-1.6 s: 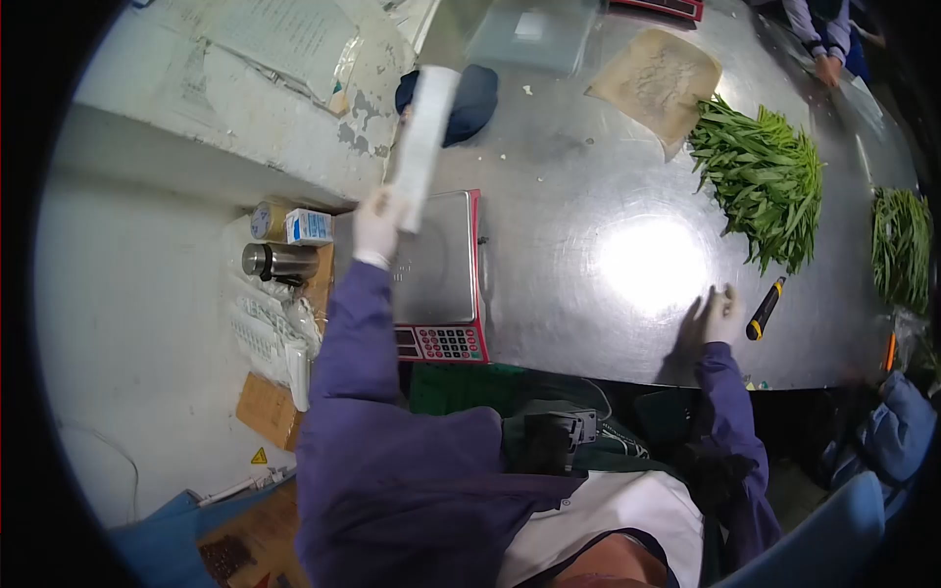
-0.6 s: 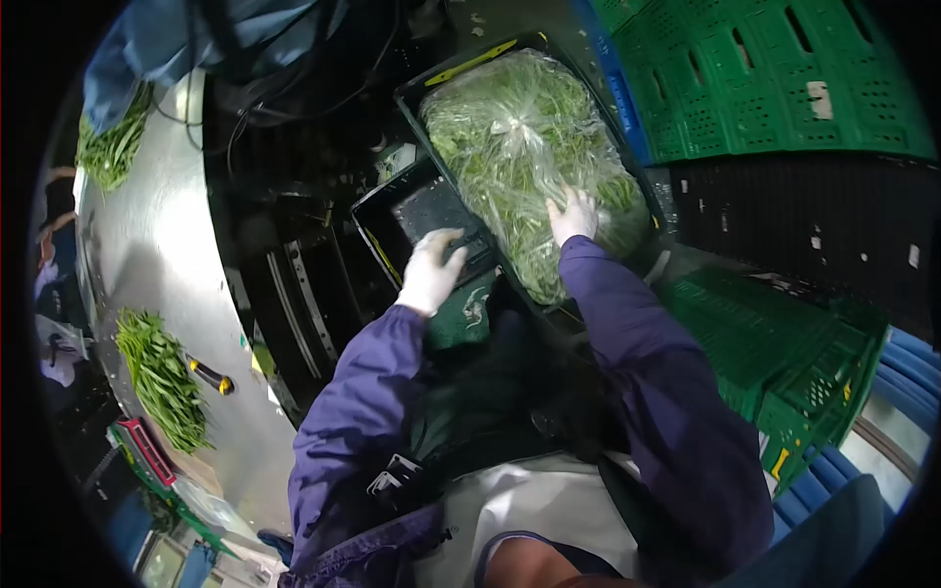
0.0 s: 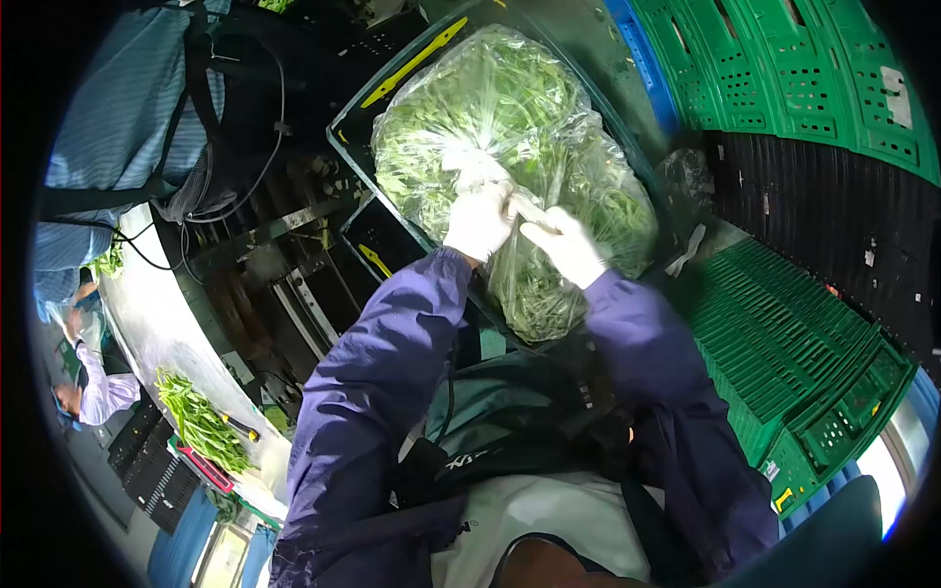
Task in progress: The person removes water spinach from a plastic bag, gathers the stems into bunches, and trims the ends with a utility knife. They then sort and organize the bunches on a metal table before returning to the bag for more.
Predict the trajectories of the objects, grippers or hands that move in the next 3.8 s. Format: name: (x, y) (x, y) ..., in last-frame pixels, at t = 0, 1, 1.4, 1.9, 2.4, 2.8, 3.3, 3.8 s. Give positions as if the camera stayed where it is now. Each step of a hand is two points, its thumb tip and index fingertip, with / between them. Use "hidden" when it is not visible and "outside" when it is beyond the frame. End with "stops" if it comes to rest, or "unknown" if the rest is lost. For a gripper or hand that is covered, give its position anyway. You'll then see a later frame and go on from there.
large clear plastic bag of water spinach: (512, 176) (516, 190) (520, 190) (540, 190) (551, 180) (526, 192) (527, 197) (514, 219)
left hand: (516, 202)/(513, 194) (392, 168)/(378, 156) (517, 185)/(526, 169) (554, 83)/(543, 72) outside (387, 15)/(396, 8) (444, 249)/(439, 224) (455, 257)/(447, 244)
right hand: (531, 220)/(530, 219) (525, 273)/(523, 254) (545, 232)/(553, 200) (540, 135)/(537, 133) (688, 311)/(684, 316) (738, 344)/(751, 339) (530, 334)/(529, 319) (499, 367)/(501, 357)

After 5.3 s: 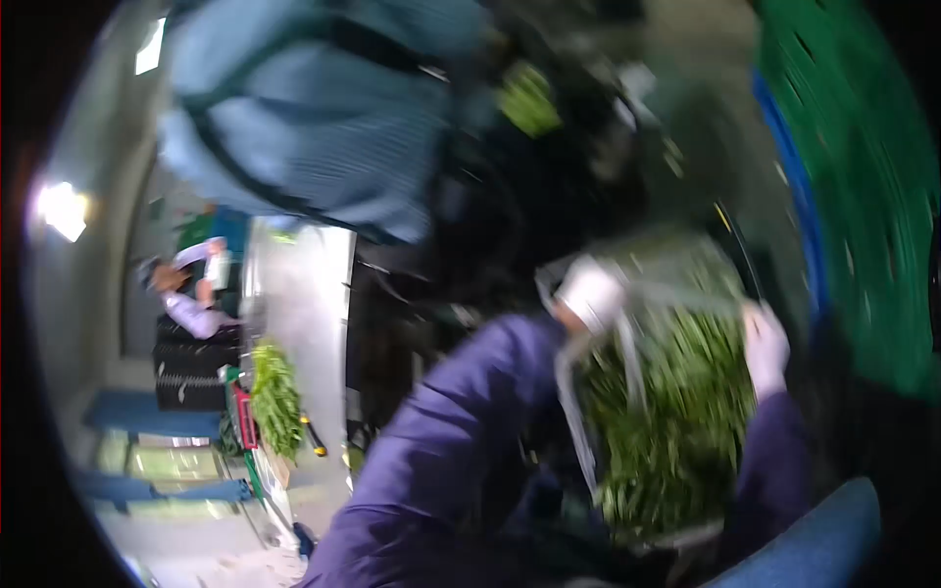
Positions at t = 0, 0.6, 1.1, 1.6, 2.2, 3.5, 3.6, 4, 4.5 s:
large clear plastic bag of water spinach: (662, 390) (681, 411) (655, 443) (655, 443) (657, 425) (656, 401) stops
bunch of water spinach: hidden hidden (647, 446) (642, 427) (660, 441) (639, 439) (644, 445) (657, 453) (641, 433)
left hand: (619, 284)/(625, 279) (611, 230)/(594, 199) (630, 448)/(630, 438) (641, 416)/(601, 385) (639, 465)/(634, 421) (573, 454)/(571, 428) (598, 462)/(589, 415) (640, 453)/(617, 389) (645, 440)/(650, 411)
right hand: (749, 316)/(748, 306) (790, 329)/(793, 315) (671, 472)/(680, 459) (647, 419)/(674, 404) (663, 446)/(676, 425) (652, 436)/(680, 412) (658, 442)/(691, 417) (661, 455)/(704, 427) (636, 468)/(690, 424)

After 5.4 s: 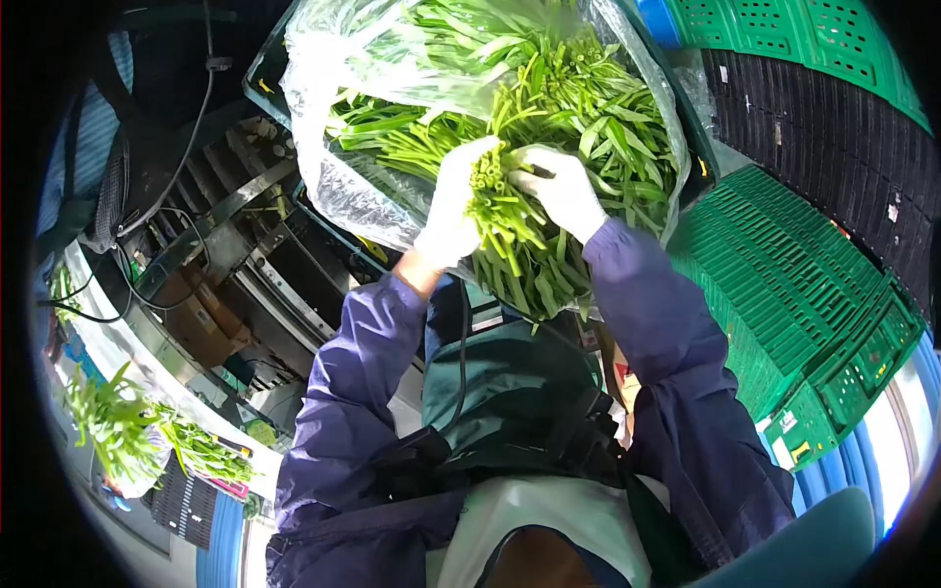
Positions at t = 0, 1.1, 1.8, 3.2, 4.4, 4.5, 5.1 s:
bunch of water spinach: (507, 206) (534, 220) (498, 256) (262, 585) (284, 490) (283, 491) (295, 519)
left hand: (511, 209)/(491, 145) (535, 213)/(523, 178) (489, 264)/(500, 222) outside (323, 506)/(317, 495) (302, 509)/(302, 490) (310, 535)/(297, 521)
right hand: (513, 178)/(512, 167) (482, 148)/(460, 142) (453, 163)/(437, 163) outside (265, 483)/(280, 477) (276, 492)/(284, 478) (310, 538)/(300, 508)

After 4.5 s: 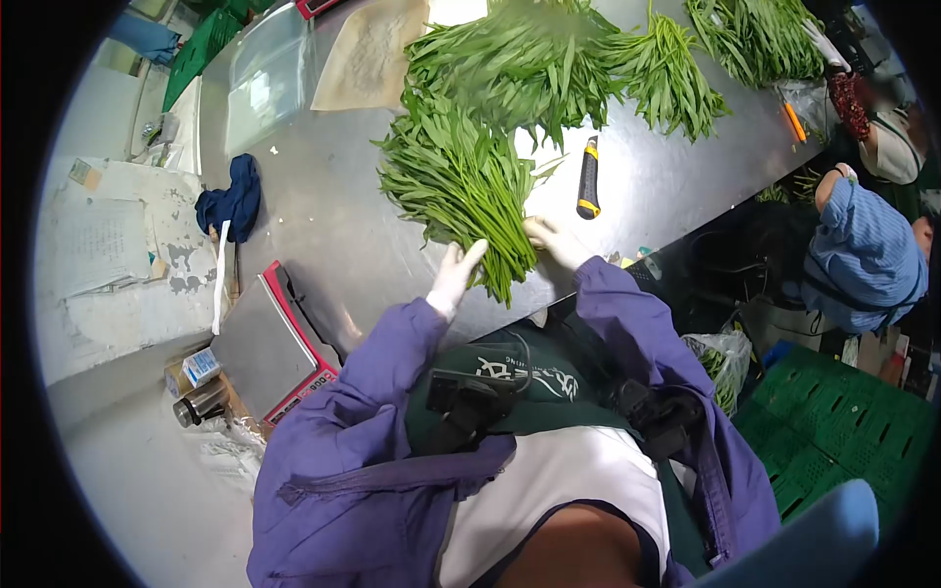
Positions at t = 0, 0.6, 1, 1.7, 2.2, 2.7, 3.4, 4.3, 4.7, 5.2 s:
bunch of water spinach: (465, 188) (440, 204) (428, 226) (490, 179) (495, 217) (480, 244) (481, 246) (438, 180) (454, 222) (449, 236)
left hand: (476, 241)/(473, 232) (431, 242)/(464, 226) (424, 279)/(439, 270) (460, 282)/(449, 233) (472, 284)/(474, 254) (445, 310)/(464, 296) (453, 316)/(463, 295) (440, 279)/(437, 247) (446, 303)/(449, 285) (443, 311)/(442, 283)
right hand: (531, 222)/(517, 225) (466, 262)/(469, 233) (440, 303)/(442, 286) (455, 279)/(451, 249) (480, 308)/(487, 268) (476, 299)/(482, 292) (471, 307)/(472, 304) (438, 269)/(436, 240) (442, 285)/(437, 276) (449, 305)/(445, 282)

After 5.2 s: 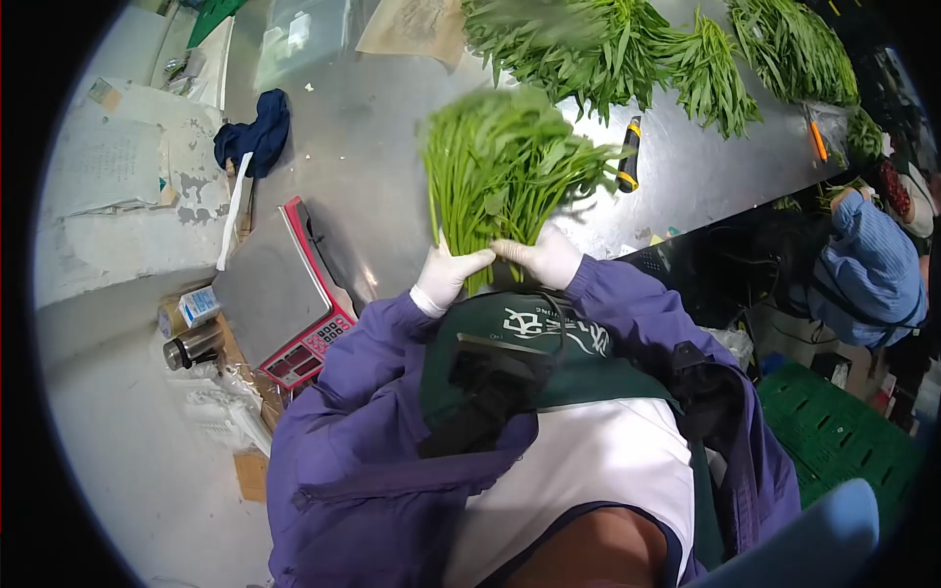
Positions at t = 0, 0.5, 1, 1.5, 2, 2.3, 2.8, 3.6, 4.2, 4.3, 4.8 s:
bunch of water spinach: (503, 179) (487, 163) (485, 165) (490, 165) (494, 167) (497, 165) (494, 168) (499, 145) (525, 134) (520, 147) (503, 149)
leafy water spinach sprig: hidden hidden hidden (566, 204) (630, 240) (631, 275) hidden hidden hidden hidden hidden
left hand: (489, 253)/(490, 226) (499, 230)/(510, 225) (513, 226)/(526, 218) (514, 229)/(529, 220) (511, 233)/(527, 227) (512, 239)/(526, 230) (499, 230)/(509, 224) (497, 235)/(492, 216) (514, 225)/(510, 206) (514, 227)/(513, 216) (501, 232)/(513, 229)
right hand: (497, 247)/(493, 225) (509, 211)/(500, 212) (544, 195)/(557, 179) (569, 190)/(562, 190) (665, 247)/(661, 249) (679, 271)/(689, 261) (521, 226)/(522, 213) (499, 228)/(507, 207) (508, 219)/(510, 201) (499, 216)/(514, 191) (496, 198)/(493, 182)

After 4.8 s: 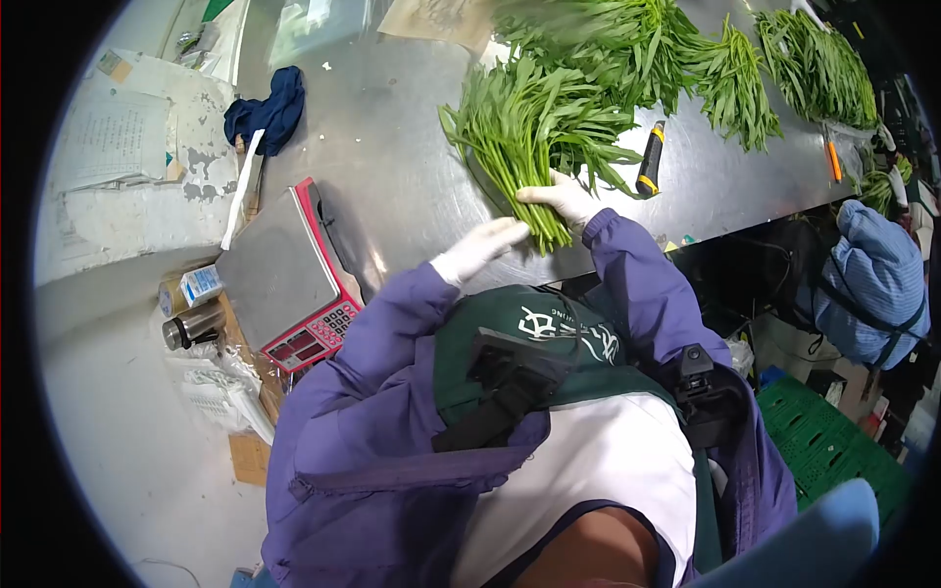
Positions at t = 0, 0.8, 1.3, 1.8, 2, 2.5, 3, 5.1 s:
bunch of water spinach: (529, 144) (558, 132) (569, 136) (572, 134) (578, 135) (578, 135) (596, 118) (537, 140)
small water spinach leaf scrap: hidden hidden (540, 176) (632, 288) (665, 335) (665, 335) hidden hidden
single water spinach stalk: hidden (486, 150) (510, 157) (510, 157) (510, 157) (484, 148) (520, 123) hidden
left hand: (523, 229)/(533, 226) (524, 213)/(522, 202) (558, 191)/(556, 183) (599, 324)/(613, 303) (599, 320)/(621, 298) (489, 171)/(472, 168) (543, 154)/(550, 161) (550, 210)/(532, 183)
right hand: (520, 193)/(516, 176) (584, 137)/(547, 139) (595, 144)/(561, 138) (602, 149)/(568, 148) (619, 148)/(586, 149) (619, 160)/(586, 160) (656, 138)/(620, 130) (521, 219)/(516, 205)

